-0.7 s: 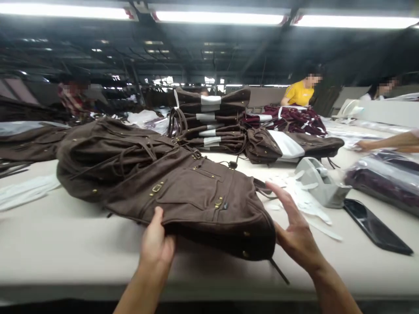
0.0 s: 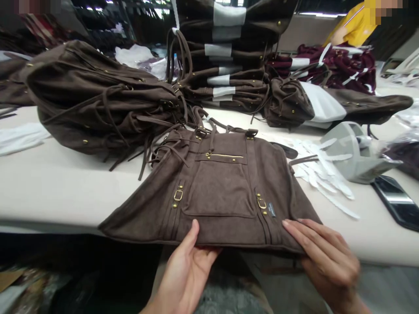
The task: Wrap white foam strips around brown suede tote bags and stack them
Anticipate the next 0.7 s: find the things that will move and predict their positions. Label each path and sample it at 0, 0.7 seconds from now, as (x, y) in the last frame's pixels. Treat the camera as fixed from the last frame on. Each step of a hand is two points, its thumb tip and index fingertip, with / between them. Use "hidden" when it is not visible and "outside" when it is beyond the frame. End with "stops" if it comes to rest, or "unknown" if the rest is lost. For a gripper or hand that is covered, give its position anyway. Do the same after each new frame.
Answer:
left hand: (200, 224)/(208, 215) (141, 226)/(164, 203)

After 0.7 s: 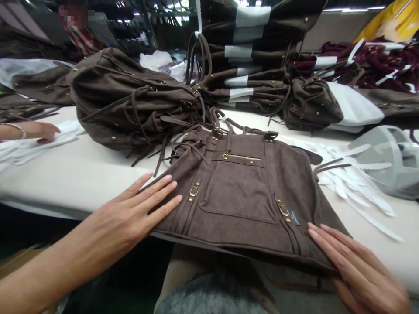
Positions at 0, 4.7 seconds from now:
brown suede tote bag: (239, 196) (241, 175)
right hand: (338, 262)/(317, 236) outside/(311, 306)

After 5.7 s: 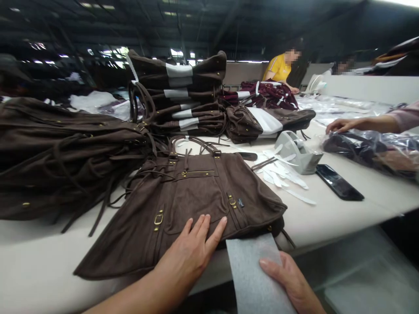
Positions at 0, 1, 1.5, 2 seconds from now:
brown suede tote bag: (190, 209) (141, 135) (139, 138) (139, 143)
white foam strip: (255, 275) (226, 234) (216, 220) (214, 226)
left hand: (199, 243)/(223, 219) (130, 86)/(121, 91) (116, 80)/(108, 71) (111, 79)/(103, 70)

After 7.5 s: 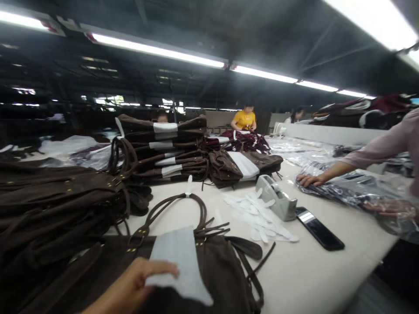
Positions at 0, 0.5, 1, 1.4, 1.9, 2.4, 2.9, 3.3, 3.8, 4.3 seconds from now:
brown suede tote bag: (154, 279) (159, 311) outside outside outside outside (159, 284) (165, 285) (147, 300) (157, 280)
white foam strip: (178, 262) (185, 279) (194, 300) outside outside (170, 264) outside outside outside (186, 234)

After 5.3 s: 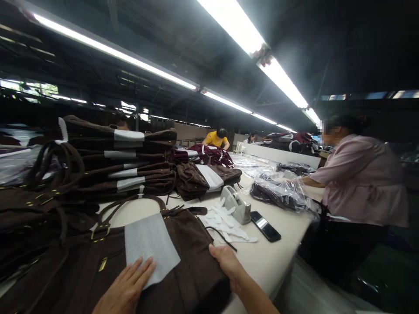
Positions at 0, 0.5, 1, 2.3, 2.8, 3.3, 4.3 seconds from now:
brown suede tote bag: (124, 270) (167, 245) stops
white foam strip: (151, 247) (165, 239) stops
right hand: (209, 242)/(210, 257) (212, 260)/(207, 238) (205, 272)/(200, 246) (200, 269)/(205, 246) (196, 250)/(196, 223) (195, 249)/(193, 233) (183, 225)/(174, 228)

